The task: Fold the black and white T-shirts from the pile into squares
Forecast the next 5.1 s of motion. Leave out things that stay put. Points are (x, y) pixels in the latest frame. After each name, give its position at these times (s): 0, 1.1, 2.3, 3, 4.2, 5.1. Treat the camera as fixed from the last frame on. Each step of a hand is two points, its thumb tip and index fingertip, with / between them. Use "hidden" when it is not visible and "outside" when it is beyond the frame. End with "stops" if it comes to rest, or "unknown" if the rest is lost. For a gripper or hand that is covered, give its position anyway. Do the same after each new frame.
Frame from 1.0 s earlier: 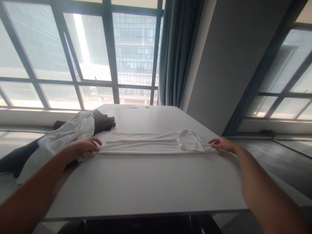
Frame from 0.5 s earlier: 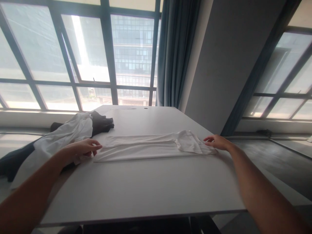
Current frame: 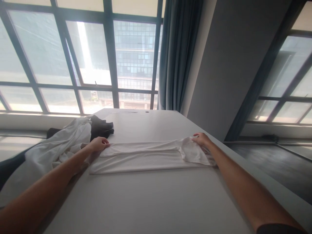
white T-shirt: (154, 156) (155, 154) (150, 155) (153, 156) (154, 157) (148, 144)
left hand: (111, 146)/(107, 145) (122, 154)/(123, 152) (107, 147)/(106, 149) (107, 151)/(106, 145) (108, 155)/(106, 152) (117, 139)/(118, 135)
right hand: (191, 139)/(193, 137) (166, 152)/(165, 150) (187, 143)/(188, 144) (206, 153)/(211, 155) unknown

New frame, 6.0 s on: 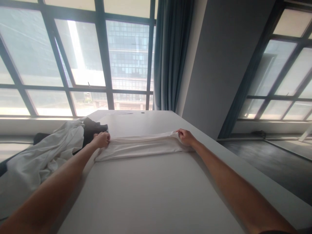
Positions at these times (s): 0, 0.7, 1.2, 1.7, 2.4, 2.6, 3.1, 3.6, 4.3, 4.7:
white T-shirt: (145, 146) (144, 146) (146, 146) (139, 142) (144, 141) (147, 144) (152, 146) (151, 149) (151, 143) (151, 143)
left hand: (108, 141)/(110, 140) (102, 146)/(105, 146) (113, 150)/(115, 146) (112, 145)/(113, 149) (131, 157)/(135, 156) (138, 165)/(140, 163) (139, 173)/(140, 172) (139, 165)/(136, 170) (142, 144)/(136, 137) (139, 155)/(138, 151)
right hand: (179, 133)/(175, 133) (178, 146)/(176, 144) (169, 147)/(173, 141) (163, 134)/(162, 130) (148, 133)/(150, 131) (151, 146)/(152, 141) (172, 158)/(164, 154) (168, 165)/(168, 164) (162, 147)/(164, 145) (162, 156)/(163, 150)

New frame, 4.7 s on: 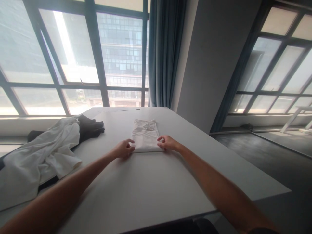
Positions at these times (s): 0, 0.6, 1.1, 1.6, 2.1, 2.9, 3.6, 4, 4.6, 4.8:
white T-shirt: (146, 136) (148, 148) (139, 153) (139, 155) (140, 156) (139, 148) (138, 143) stops
left hand: (135, 147)/(134, 144) (139, 147)/(137, 149) (130, 146)/(130, 140) (127, 129)/(127, 129) (123, 126)/(123, 126) (132, 129)/(129, 126) (121, 155)/(129, 151) (125, 151)/(128, 152) (127, 138)/(123, 132) (128, 144)/(127, 137)
right hand: (157, 147)/(157, 142) (159, 148)/(161, 144) (147, 150)/(147, 146) (141, 131)/(141, 127) (142, 124)/(142, 124) (137, 130)/(140, 127) (158, 147)/(148, 143) (154, 146)/(150, 146) (148, 137)/(149, 133) (148, 142)/(147, 137)

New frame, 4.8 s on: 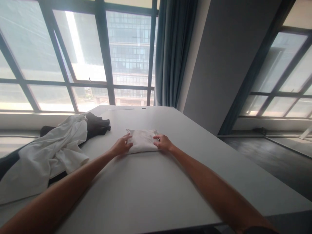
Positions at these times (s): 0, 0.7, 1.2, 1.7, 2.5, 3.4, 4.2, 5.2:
white T-shirt: (143, 141) (143, 142) (144, 141) (144, 139) (143, 138) (143, 141) (143, 141) (199, 140)
left hand: (133, 144)/(133, 136) (144, 139)/(142, 135) (136, 135)/(132, 131) (134, 132)/(135, 124) (133, 135)/(133, 126) (141, 138)/(137, 134) (141, 142)/(137, 136) (130, 156)/(128, 147)
right hand: (154, 143)/(153, 138) (143, 138)/(146, 132) (154, 132)/(156, 131) (150, 131)/(153, 131) (154, 127)/(154, 126) (145, 134)/(148, 130) (141, 140)/(141, 135) (190, 138)/(192, 137)

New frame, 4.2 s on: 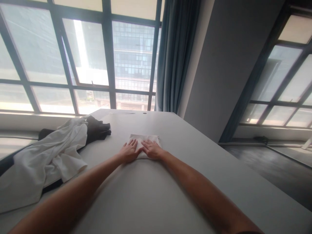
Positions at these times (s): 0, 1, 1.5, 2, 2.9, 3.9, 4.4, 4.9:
white T-shirt: (144, 146) (202, 148) (206, 148) (219, 158) (223, 159) stops
white T-shirt: (51, 156) (51, 156) (51, 156) (51, 156) (39, 158) (104, 155) (133, 154) (146, 153)
pile of black T-shirts: (97, 129) (97, 129) (97, 129) (97, 129) (97, 129) (97, 129) (54, 151) (64, 145)
left hand: (142, 147)/(138, 140) (130, 162)/(128, 153) (127, 163)/(128, 152) (127, 162)/(128, 152) (83, 142)/(75, 141) (142, 174)/(142, 173) (111, 144)/(110, 140) (111, 131)/(102, 127)
right hand: (142, 146)/(142, 140) (192, 144)/(194, 143) (191, 145)/(191, 142) (197, 144)/(200, 141) (196, 142)/(199, 139) (130, 148)/(127, 140) (161, 140)/(160, 139) (167, 144)/(171, 144)

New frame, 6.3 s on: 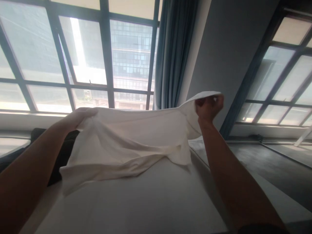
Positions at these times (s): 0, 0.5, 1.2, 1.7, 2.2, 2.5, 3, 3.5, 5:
white T-shirt: (136, 142) (133, 144) (140, 146) (143, 139) (142, 137) (143, 137) (143, 139) (136, 144) (145, 149)
right hand: (206, 93)/(203, 95) (167, 104)/(169, 102) (167, 146)/(165, 142) (163, 140)/(164, 136) (163, 140)/(163, 135) (170, 146)/(169, 146) (183, 139)/(181, 138) (180, 133)/(179, 134) (221, 129)/(220, 133)

